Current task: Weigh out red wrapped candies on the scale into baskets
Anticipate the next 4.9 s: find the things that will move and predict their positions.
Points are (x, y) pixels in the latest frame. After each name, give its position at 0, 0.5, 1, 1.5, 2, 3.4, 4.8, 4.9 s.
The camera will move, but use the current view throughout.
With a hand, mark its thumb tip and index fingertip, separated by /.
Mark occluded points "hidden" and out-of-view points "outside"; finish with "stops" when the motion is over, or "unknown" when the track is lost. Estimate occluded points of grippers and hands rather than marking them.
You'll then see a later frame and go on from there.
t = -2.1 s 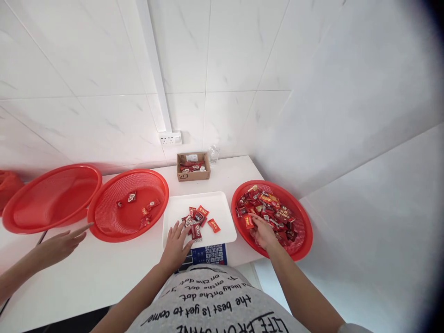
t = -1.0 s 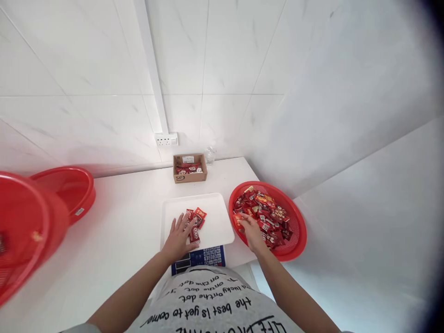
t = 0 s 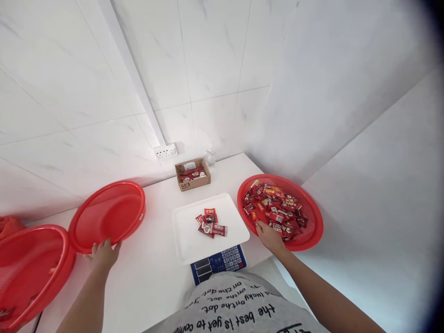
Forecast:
red plastic basket: (108, 216) (135, 234) (134, 239) stops
handful of red wrapped candies: (210, 224) (210, 224) (215, 224) (217, 218) (173, 211) (145, 241) stops
left hand: (119, 239)/(112, 240) (162, 256)/(155, 250) (217, 239)/(212, 215) (218, 222)/(214, 218) (179, 211)/(175, 215) (175, 241)/(169, 230) (227, 235)/(222, 227) (228, 234)/(223, 226)
right hand: (257, 224)/(254, 223) (258, 224)/(255, 224) (257, 224)/(254, 224) (257, 224)/(253, 227) (257, 224)/(253, 227) (254, 223)/(252, 215) (269, 235)/(256, 220) (265, 230)/(253, 218)

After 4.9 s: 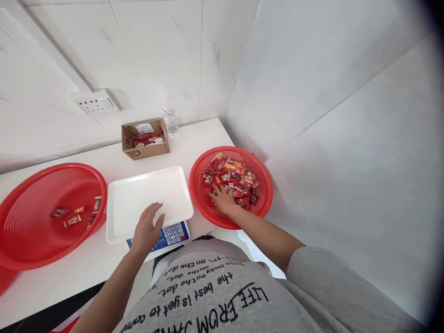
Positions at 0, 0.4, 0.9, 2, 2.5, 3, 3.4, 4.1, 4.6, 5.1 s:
handful of red candy packets: hidden hidden hidden (221, 187) (158, 196) (157, 196) (156, 193) (158, 205) (157, 202) (157, 199)
left hand: (163, 215)/(163, 205) (167, 212)/(168, 204) (174, 211)/(175, 203) (164, 226)/(168, 219) (137, 230)/(144, 221) (157, 230)/(158, 208) (152, 220)/(152, 205) (157, 225)/(152, 199) (164, 216)/(160, 196) (165, 206)/(160, 192)
right hand: (215, 205)/(207, 194) (222, 182)/(219, 177) (209, 204)/(210, 185) (213, 180)/(214, 177) (154, 196)/(157, 188) (165, 217)/(163, 204) (168, 207)/(163, 195) (158, 210)/(157, 195) (164, 207)/(161, 201) (192, 200)/(197, 193)

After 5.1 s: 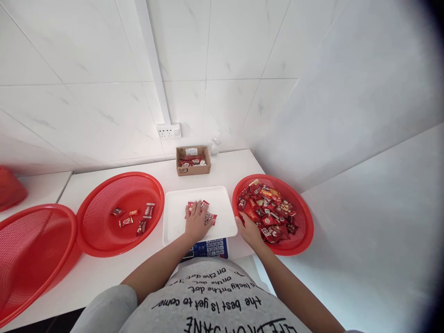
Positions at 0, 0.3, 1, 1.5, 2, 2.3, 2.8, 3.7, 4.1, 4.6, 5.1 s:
red plastic basket: (33, 259) (33, 259) (33, 259) (33, 259) (33, 259) (33, 259) (33, 259) (33, 259) (33, 259) (3, 256) (61, 262)
red plastic basket: (120, 213) (120, 213) (120, 213) (120, 213) (120, 213) (120, 213) (120, 213) (120, 215) (109, 202) (91, 186) (91, 186)
left hand: (213, 219)/(207, 205) (210, 227)/(214, 211) (213, 218)/(205, 202) (211, 226)/(210, 210) (213, 229)/(215, 215) (214, 226)/(214, 212) (212, 231)/(215, 216) (149, 239)/(146, 222) (135, 221)/(131, 212) (70, 236)/(45, 237) unknown

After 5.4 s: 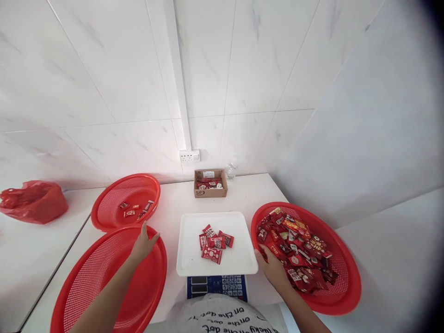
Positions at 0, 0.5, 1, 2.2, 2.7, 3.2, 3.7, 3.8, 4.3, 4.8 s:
red plastic basket: (111, 282) (119, 276) (119, 276) (109, 275) (132, 268) (142, 233) (150, 207) stops
red plastic basket: (126, 203) (126, 202) (127, 203) (56, 260) stops
left hand: (157, 231)/(146, 222) (149, 217)/(138, 218) (136, 220)/(133, 219) (161, 232)/(148, 226) (180, 231)/(167, 221) unknown

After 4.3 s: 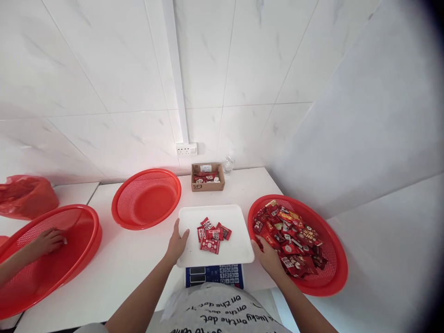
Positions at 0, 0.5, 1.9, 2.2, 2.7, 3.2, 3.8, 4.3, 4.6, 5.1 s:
red plastic basket: (146, 198) (146, 198) (146, 198) (146, 198) (146, 198) (146, 198) (145, 209) (143, 219) stops
handful of red candy packets: (212, 235) (216, 234) (220, 221) (220, 222) (211, 221) (169, 203) (147, 224) (147, 224) (150, 229) (155, 218)
left hand: (186, 228)/(178, 218) (216, 249)/(213, 225) (221, 225)/(215, 209) (227, 233)/(224, 223) (214, 223)/(213, 220) (177, 201)/(173, 200) (166, 224)/(165, 220) (164, 227)/(157, 219) (161, 229)/(147, 220) (167, 225)/(165, 210)

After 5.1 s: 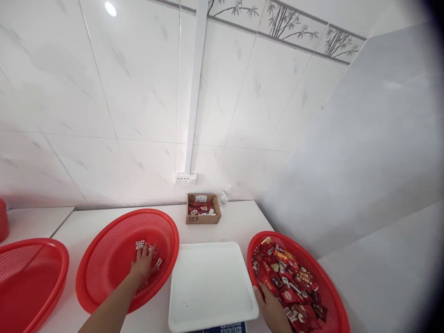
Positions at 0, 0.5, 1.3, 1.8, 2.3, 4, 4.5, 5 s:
red plastic basket: (128, 261) (128, 262) (133, 251) (118, 225) (118, 225) (24, 287) (32, 279) (32, 279)
red plastic basket: (29, 285) (29, 285) (29, 285) (29, 285) hidden (99, 331) (105, 283) hidden
handful of red candy packets: (146, 257) (148, 256) (122, 235) stops
left hand: (155, 267)/(154, 245) (158, 257)/(157, 237) (153, 293)/(161, 268) (107, 259)/(100, 246) unknown

